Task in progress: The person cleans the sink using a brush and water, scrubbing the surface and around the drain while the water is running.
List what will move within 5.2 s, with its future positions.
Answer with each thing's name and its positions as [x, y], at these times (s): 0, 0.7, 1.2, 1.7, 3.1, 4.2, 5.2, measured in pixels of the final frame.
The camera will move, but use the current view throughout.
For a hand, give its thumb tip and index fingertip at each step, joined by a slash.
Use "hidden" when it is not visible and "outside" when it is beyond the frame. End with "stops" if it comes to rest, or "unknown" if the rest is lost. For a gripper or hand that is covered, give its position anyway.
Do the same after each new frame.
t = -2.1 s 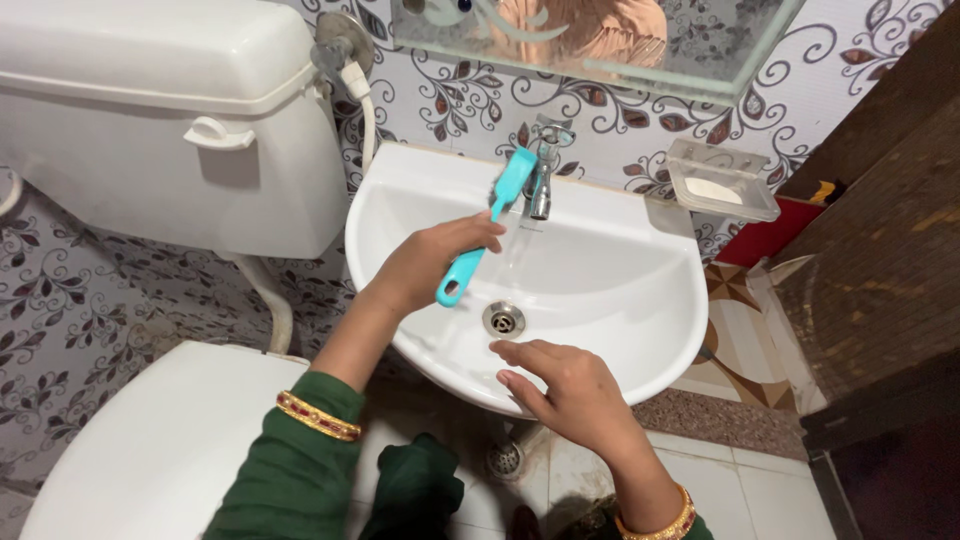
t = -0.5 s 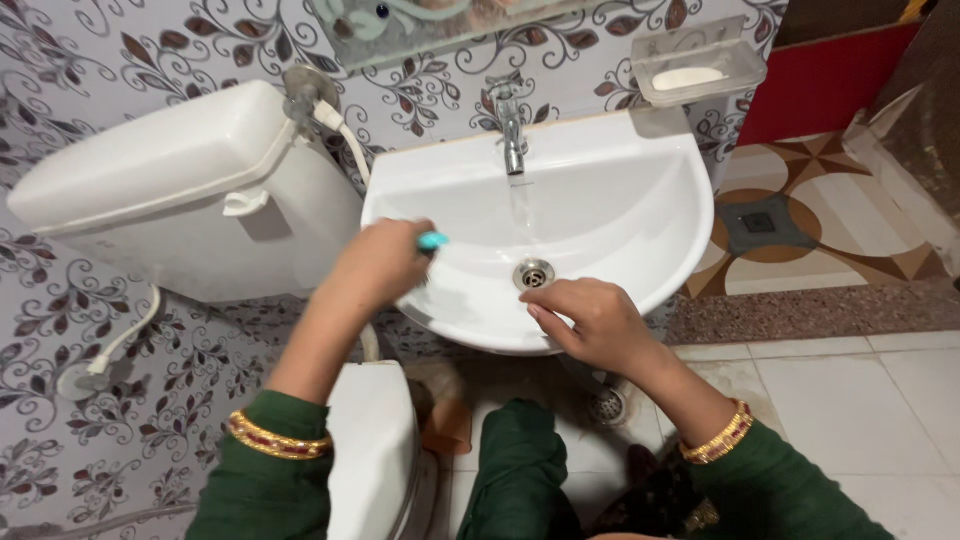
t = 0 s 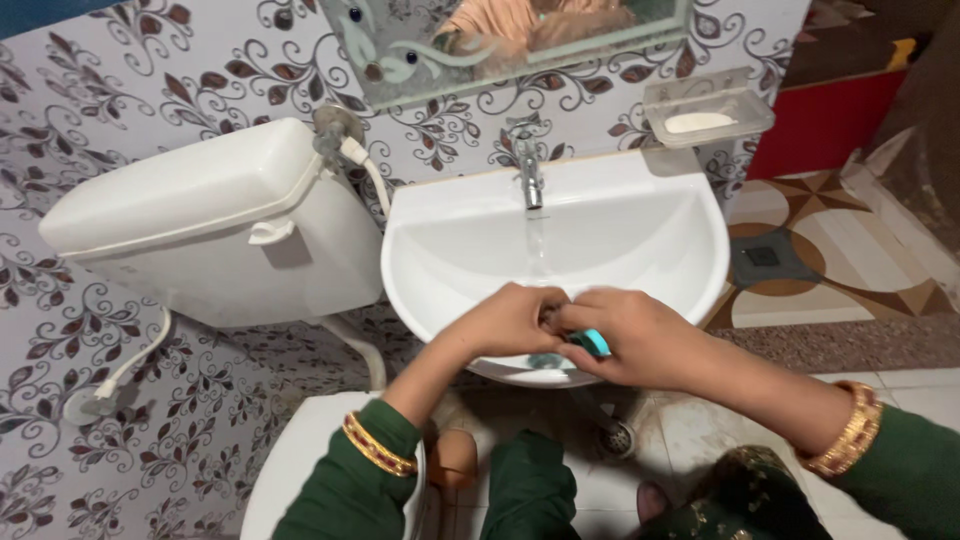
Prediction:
turquoise scrub brush: [574, 347] [467, 261] [670, 290] [669, 228] [650, 293] [449, 299] [451, 317]
left hand: [565, 349]/[555, 322] [476, 272]/[474, 244] [517, 282]/[512, 271] [516, 283]/[514, 274] [504, 272]/[505, 271] [452, 317]/[459, 310] [460, 328]/[469, 320]
right hand: [561, 357]/[547, 320] [492, 256]/[481, 247] [733, 277]/[678, 288] [700, 246]/[666, 251] [697, 296]/[658, 299] [566, 331]/[549, 298] [571, 321]/[560, 304]

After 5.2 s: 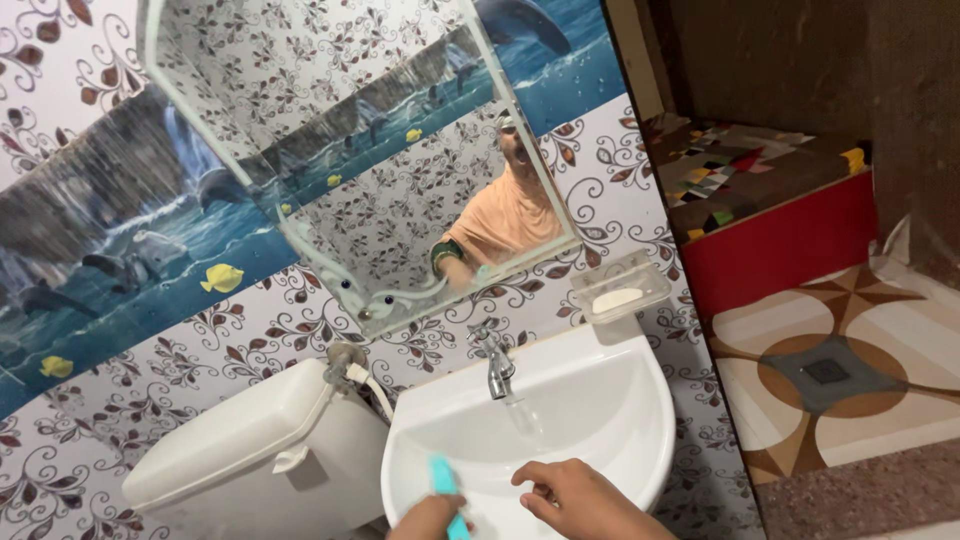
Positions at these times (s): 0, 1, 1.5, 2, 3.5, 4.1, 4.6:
turquoise scrub brush: [450, 503] [431, 493] [429, 493] [441, 495] [519, 500] [523, 408] [545, 403]
left hand: [460, 513]/[469, 501] [444, 508]/[452, 496] [451, 509]/[457, 497] [450, 512]/[458, 497] [548, 517]/[526, 463] [543, 507]/[531, 464] [543, 508]/[533, 460]
right hand: [525, 501]/[518, 482] [526, 506]/[520, 491] [526, 503]/[522, 494] [528, 494]/[524, 487] [527, 527]/[513, 501] [556, 466]/[530, 445] [570, 455]/[555, 442]

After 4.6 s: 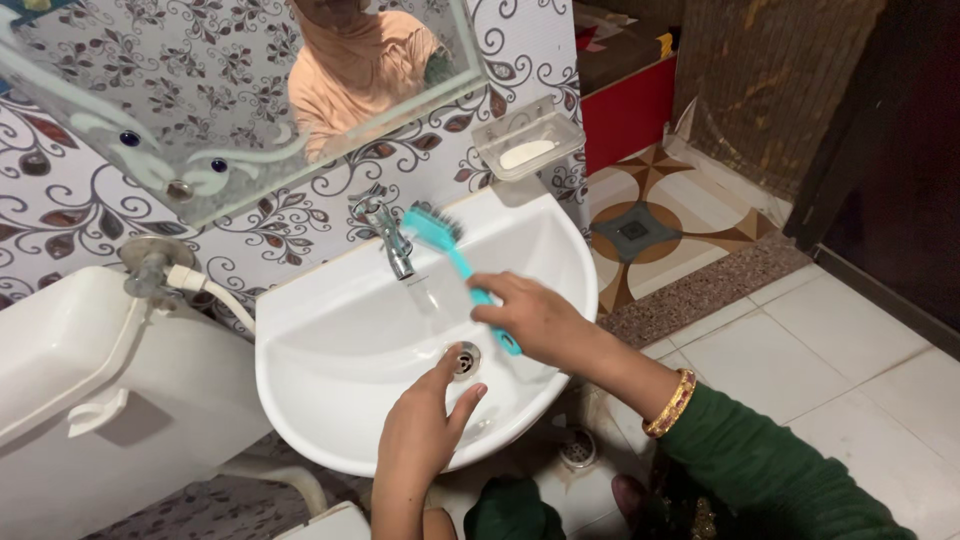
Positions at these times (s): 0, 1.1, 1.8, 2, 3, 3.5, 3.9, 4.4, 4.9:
turquoise scrub brush: [465, 276] [464, 275] [311, 287] [252, 341] [270, 380] [464, 382] [518, 360] [511, 404] [518, 354]
left hand: [481, 386]/[455, 342] [471, 370]/[446, 336] [477, 356]/[457, 358] [476, 355]/[459, 357] [462, 376]/[451, 375] [452, 396]/[442, 425] [458, 402]/[452, 418] [458, 406]/[452, 420] [458, 412]/[455, 424]
right hand: [500, 326]/[482, 315] [516, 316]/[481, 301] [358, 305]/[312, 309] [318, 339]/[272, 354] [330, 379]/[286, 387] [504, 400]/[466, 387] [546, 375]/[511, 353] [543, 410]/[504, 390] [533, 373]/[488, 365]

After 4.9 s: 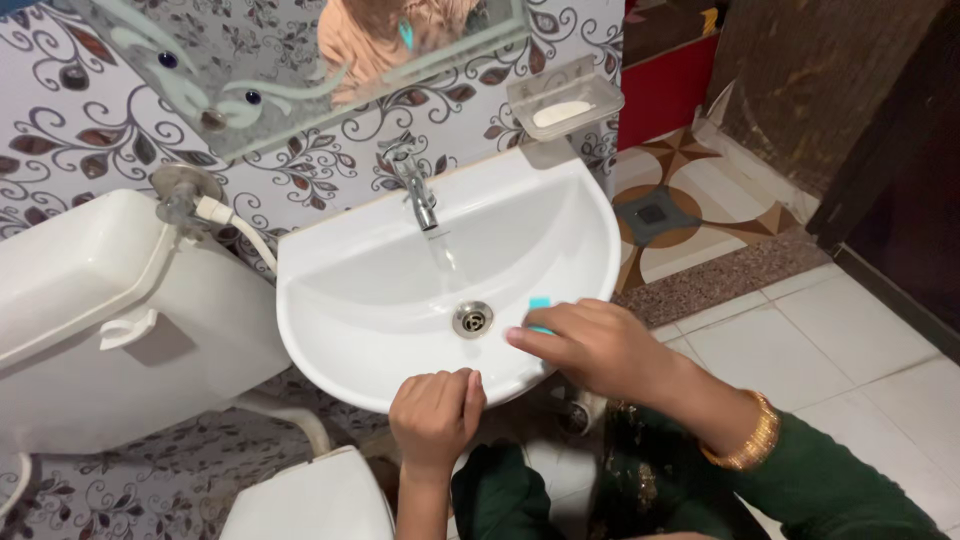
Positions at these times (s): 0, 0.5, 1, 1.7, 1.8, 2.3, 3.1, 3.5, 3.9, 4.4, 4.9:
turquoise scrub brush: [540, 322] [536, 276] [561, 286] [571, 263] [556, 313] [491, 338] [460, 334] [434, 331] [422, 319] [421, 333] [409, 314]
left hand: [474, 370]/[469, 380] [475, 384]/[466, 381] [473, 387]/[466, 387] [474, 389]/[464, 387] [475, 388]/[467, 388] [472, 379]/[461, 385] [481, 344]/[485, 307] [484, 338]/[476, 318] [457, 318]/[455, 301] [473, 325]/[476, 314] [443, 308]/[444, 295]
right hand: [549, 343]/[514, 327] [539, 310]/[485, 295] [549, 341]/[503, 355] [572, 307]/[526, 303] [565, 341]/[528, 321] [543, 307]/[528, 298] [511, 332]/[513, 317] [490, 330]/[487, 317] [480, 325]/[459, 291] [483, 317]/[470, 293] [482, 320]/[467, 287]

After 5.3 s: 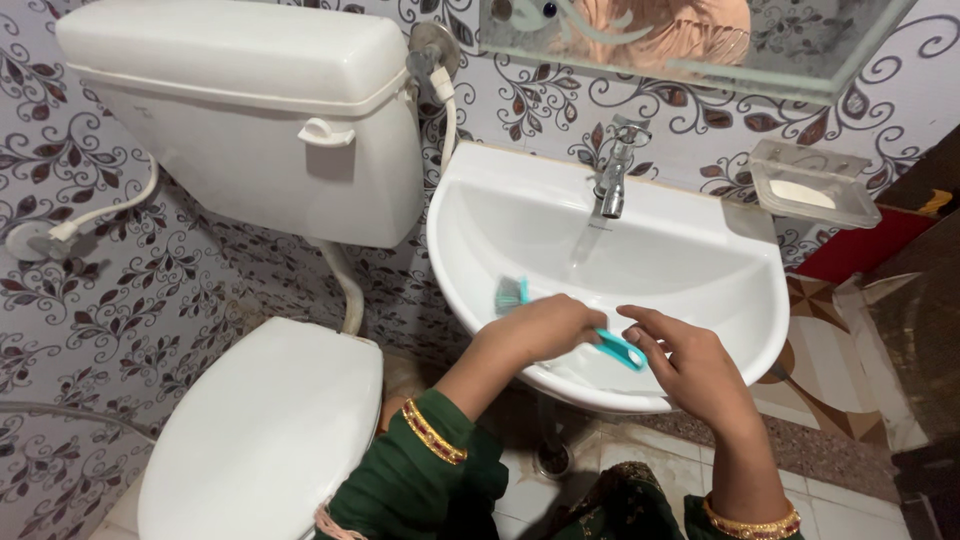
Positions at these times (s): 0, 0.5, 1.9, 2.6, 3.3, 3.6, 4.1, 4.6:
turquoise scrub brush: [570, 324] [585, 300] [534, 280] [569, 299] [579, 324] [566, 316] [571, 323] [580, 325]
left hand: [593, 340]/[597, 334] [585, 317]/[591, 302] [554, 293]/[559, 285] [582, 301]/[588, 293] [609, 343]/[622, 312] [614, 392]/[619, 389] [624, 384]/[627, 371] [634, 355]/[635, 335]
right hand: [631, 337]/[624, 311] [632, 337]/[627, 311] [633, 340]/[628, 313] [632, 338]/[634, 326] [630, 347]/[627, 328] [639, 345]/[627, 323] [635, 351]/[622, 322] [640, 355]/[634, 335]

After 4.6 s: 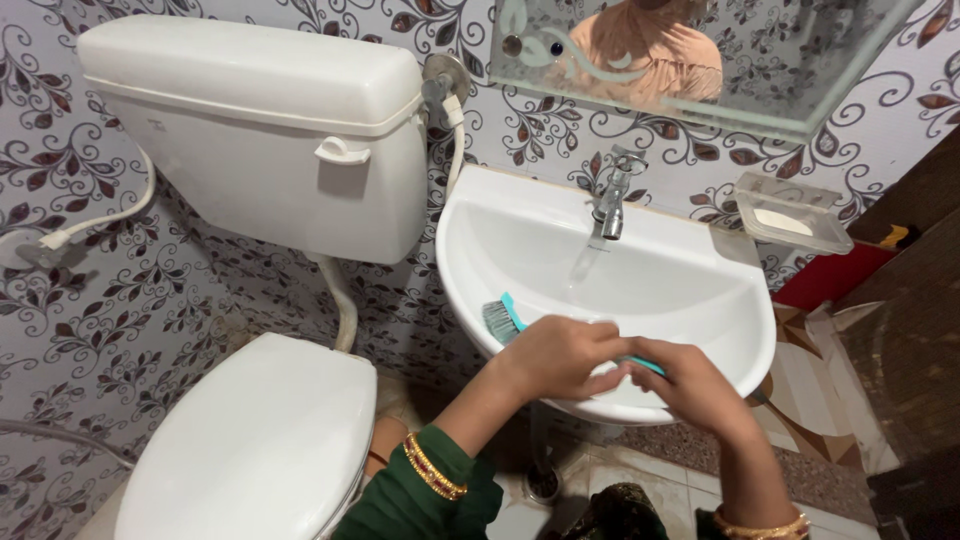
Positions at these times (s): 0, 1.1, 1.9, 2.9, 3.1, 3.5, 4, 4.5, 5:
turquoise scrub brush: [570, 343] [719, 360] [759, 290] [674, 283] [634, 283] [562, 225] [498, 218] [535, 296] [539, 270]
left hand: [626, 370]/[626, 351] [617, 319]/[606, 298] [619, 334]/[613, 309] [624, 365]/[610, 362] [629, 369]/[610, 367] [636, 357]/[619, 353] [630, 347]/[613, 352] [628, 370]/[612, 366] [626, 381]/[607, 379]
right hand: [628, 372]/[622, 354] [743, 381]/[730, 356] [815, 352]/[813, 315] [714, 313]/[710, 281] [682, 310]/[683, 284] [558, 244]/[572, 235] [513, 244]/[517, 225] [571, 303]/[567, 287] [577, 282]/[576, 275]

